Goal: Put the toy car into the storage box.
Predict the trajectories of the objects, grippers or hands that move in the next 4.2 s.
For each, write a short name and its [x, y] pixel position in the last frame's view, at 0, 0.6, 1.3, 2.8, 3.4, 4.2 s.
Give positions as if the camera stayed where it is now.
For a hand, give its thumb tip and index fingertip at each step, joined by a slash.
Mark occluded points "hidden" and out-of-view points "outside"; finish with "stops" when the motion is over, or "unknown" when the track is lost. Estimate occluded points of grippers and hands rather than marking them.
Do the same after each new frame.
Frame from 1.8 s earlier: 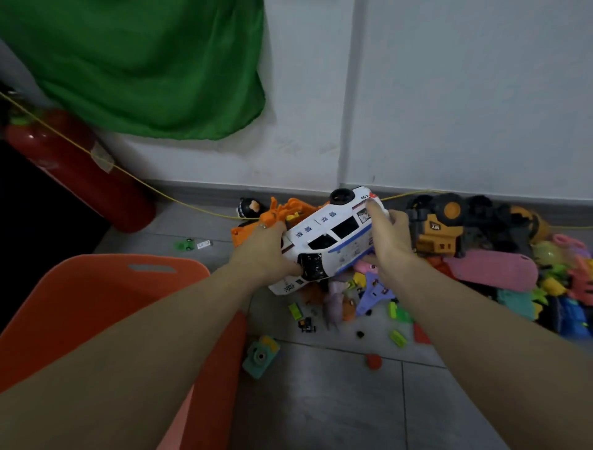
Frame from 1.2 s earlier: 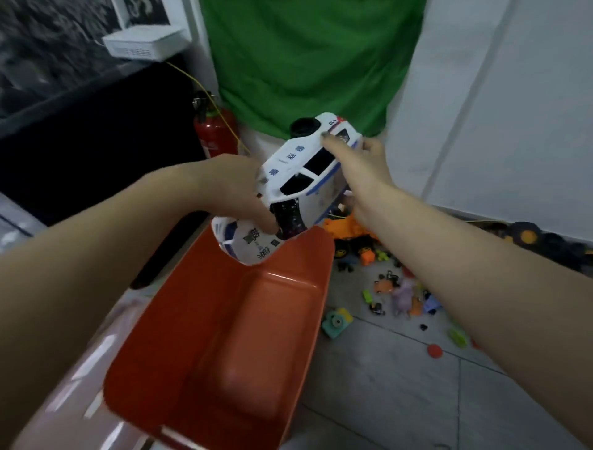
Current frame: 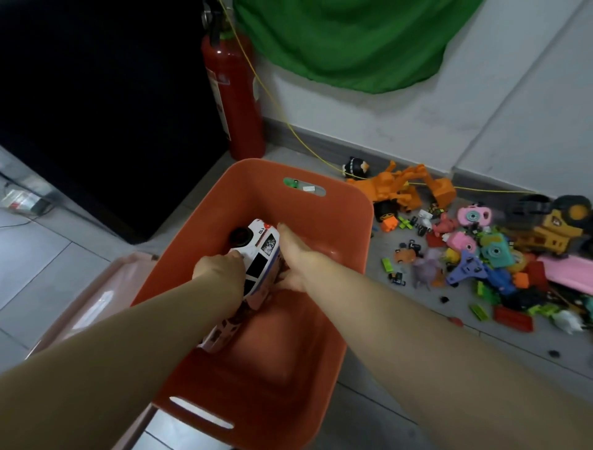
white toy police car: [248, 276] [269, 265] stops
orange toy loader: [397, 188] [397, 188] [381, 191] [462, 193] [431, 121] [282, 285]
left hand: [229, 305]/[228, 257] [386, 155]/[380, 142] [400, 215]/[394, 174] [434, 198]/[428, 171] [422, 130]/[427, 124] [298, 272]/[288, 286]
right hand: [281, 229]/[263, 249] [423, 159]/[426, 145] [414, 205]/[412, 189] [483, 119]/[483, 140] [518, 39]/[473, 67] [327, 158]/[317, 179]

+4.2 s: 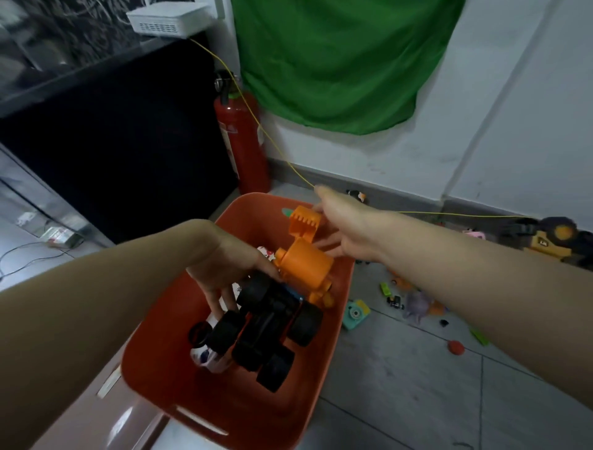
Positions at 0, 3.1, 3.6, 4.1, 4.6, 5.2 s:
orange toy loader: [278, 302] [211, 301] hidden hidden hidden [229, 298]
yellow and black toy truck: [553, 241] [553, 241] [553, 241] [568, 247] [584, 219] [319, 150]
left hand: [288, 287]/[282, 301] [249, 251]/[254, 223] [451, 194]/[452, 171] [546, 267]/[537, 216] [561, 229]/[560, 197] [389, 20]/[347, 22]
right hand: [314, 188]/[310, 207] [273, 227]/[272, 252] [483, 186]/[478, 189] outside outside [373, 141]/[374, 165]

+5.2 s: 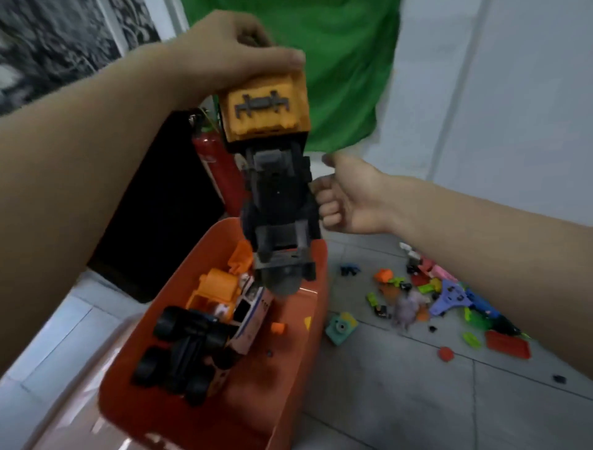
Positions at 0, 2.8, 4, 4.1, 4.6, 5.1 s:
orange toy loader: [196, 325] hidden [217, 345] [220, 340] [224, 332] [234, 333]
yellow and black toy truck: [273, 176] [267, 363] [277, 368] stops
right hand: [325, 162]/[324, 185] [264, 330]/[263, 313] [293, 302]/[282, 310] [290, 291]/[276, 295] [282, 303]/[263, 289] [289, 291]/[276, 281]

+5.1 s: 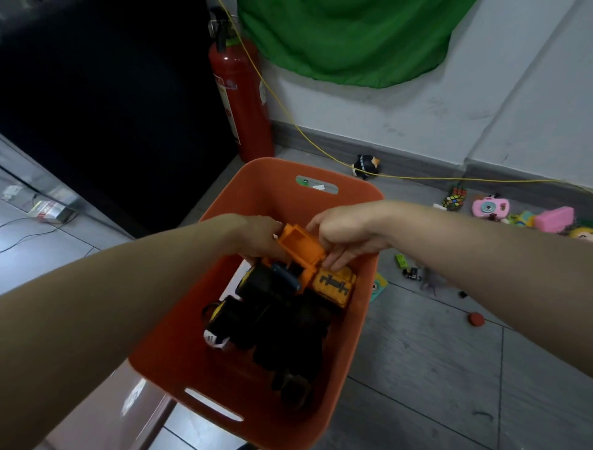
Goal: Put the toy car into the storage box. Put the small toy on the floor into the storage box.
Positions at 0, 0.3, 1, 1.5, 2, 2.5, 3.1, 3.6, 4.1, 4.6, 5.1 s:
orange toy loader: [264, 288] [271, 301] [271, 299] [277, 276] stops
blue toy camera: hidden hidden hidden hidden [570, 274] [526, 274] [492, 274] [476, 271] [488, 256] [383, 107] [328, 303]
lilac animal figure: [436, 275] [436, 275] [436, 275] [436, 275] [436, 275] [444, 267] [442, 266] [427, 265] [445, 240] [292, 155] [253, 223]
round yellow toy: hidden hidden hidden hidden [545, 252] [545, 252] [518, 254] [506, 251] [459, 213] [375, 143] [308, 217]
purple triangular toy: hidden hidden hidden hidden [496, 265] [496, 265] [479, 261] [463, 252] stops
left hand: [289, 258]/[285, 251] [284, 272]/[270, 262] [280, 271]/[271, 270] [296, 251]/[275, 246] [525, 232]/[501, 210] [460, 297]/[428, 245] [461, 288]/[443, 252] [430, 269]/[431, 251] [450, 242]/[447, 232] [319, 168]/[320, 162] [392, 173]/[389, 161]
right hand: [329, 246]/[309, 234] [326, 248]/[307, 247] [322, 254]/[309, 244] [338, 201]/[314, 186] [567, 212]/[553, 210] [527, 261]/[536, 247] [478, 282]/[504, 244] [470, 276]/[488, 254] [493, 269]/[496, 260] [384, 141]/[370, 122] [446, 211]/[447, 183]

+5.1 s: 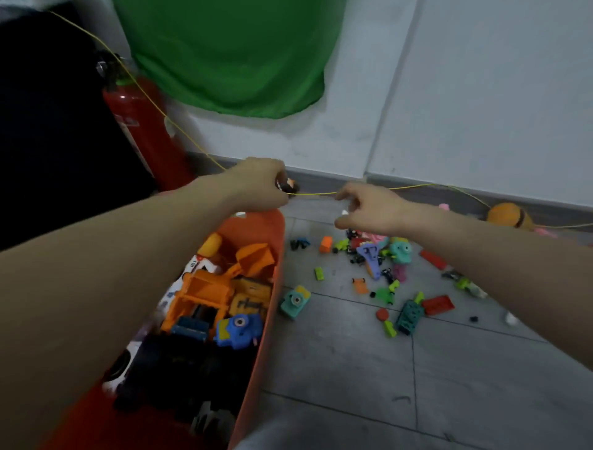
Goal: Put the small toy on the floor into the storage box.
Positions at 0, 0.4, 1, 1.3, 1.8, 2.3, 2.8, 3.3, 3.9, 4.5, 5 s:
lilac animal figure: [158, 261] [135, 317] stops
teal and yellow toy camera: [296, 302] hidden hidden hidden hidden hidden hidden hidden hidden [309, 252] [143, 293]
dark teal toy block: [410, 316] [406, 316] [387, 315] hidden hidden hidden [399, 320] [402, 325] [389, 282] [373, 230] [244, 294]
small green toy: [385, 295] [385, 295] [385, 295] [386, 295] [389, 294] [389, 286] [395, 289] [399, 292] [389, 311] [392, 201] [210, 267]
small red disc: [382, 315] [382, 315] [382, 315] [382, 315] [382, 315] [382, 315] hidden hidden hidden [339, 255] hidden
small orange toy animal: [360, 287] [360, 287] [360, 287] [360, 287] [361, 286] [367, 295] [374, 305] [373, 309] hidden hidden hidden
left hand: [281, 194]/[281, 184] [321, 307]/[310, 273] [344, 301]/[324, 272] [328, 281]/[318, 251] [359, 299]/[352, 279] [362, 291]/[368, 275] [379, 308]/[381, 292] [377, 310]/[379, 294] [367, 346]/[376, 329] [349, 256]/[345, 246] [195, 259]/[190, 247]
right hand: [334, 221]/[335, 197] [392, 320]/[415, 284] [373, 325]/[384, 287] [373, 316]/[377, 285] [381, 312]/[394, 291] [382, 296]/[386, 269] [397, 294]/[392, 273] [399, 298]/[401, 285] [402, 313]/[393, 301] [376, 209]/[380, 208] [205, 256]/[199, 217]

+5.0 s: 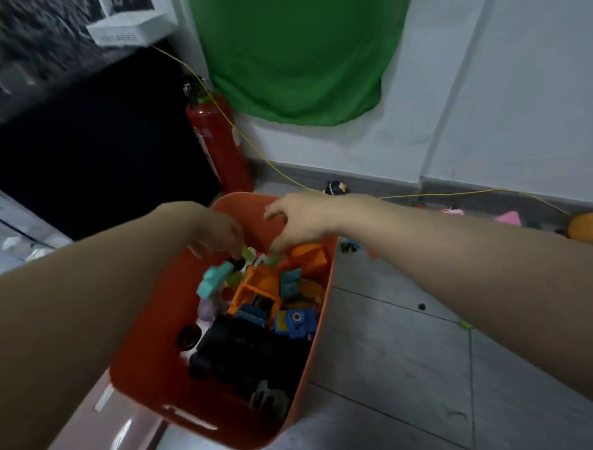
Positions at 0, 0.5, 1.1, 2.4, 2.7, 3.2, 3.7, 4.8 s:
purple triangular toy: [424, 264] [424, 264] [424, 264] [437, 275] [443, 202] [283, 255] hidden hidden
small orange block: [378, 247] [378, 247] [378, 247] hidden hidden [233, 295] hidden [255, 312]
small lime green toy: [395, 249] [395, 249] [395, 249] [392, 262] [386, 202] [243, 269] hidden [254, 264]
left hand: [260, 252]/[257, 241] [412, 238]/[409, 232] [396, 263]/[376, 229] [396, 267]/[390, 252] [396, 216]/[381, 209] [254, 263]/[242, 252] [414, 242]/[406, 234] [410, 275]/[408, 262]
right hand: [270, 249]/[264, 215] [457, 282]/[470, 270] [450, 291]/[453, 281] [432, 282]/[435, 275] [428, 212]/[432, 201] [292, 241]/[278, 208] [431, 302]/[440, 284] [470, 282]/[473, 280]

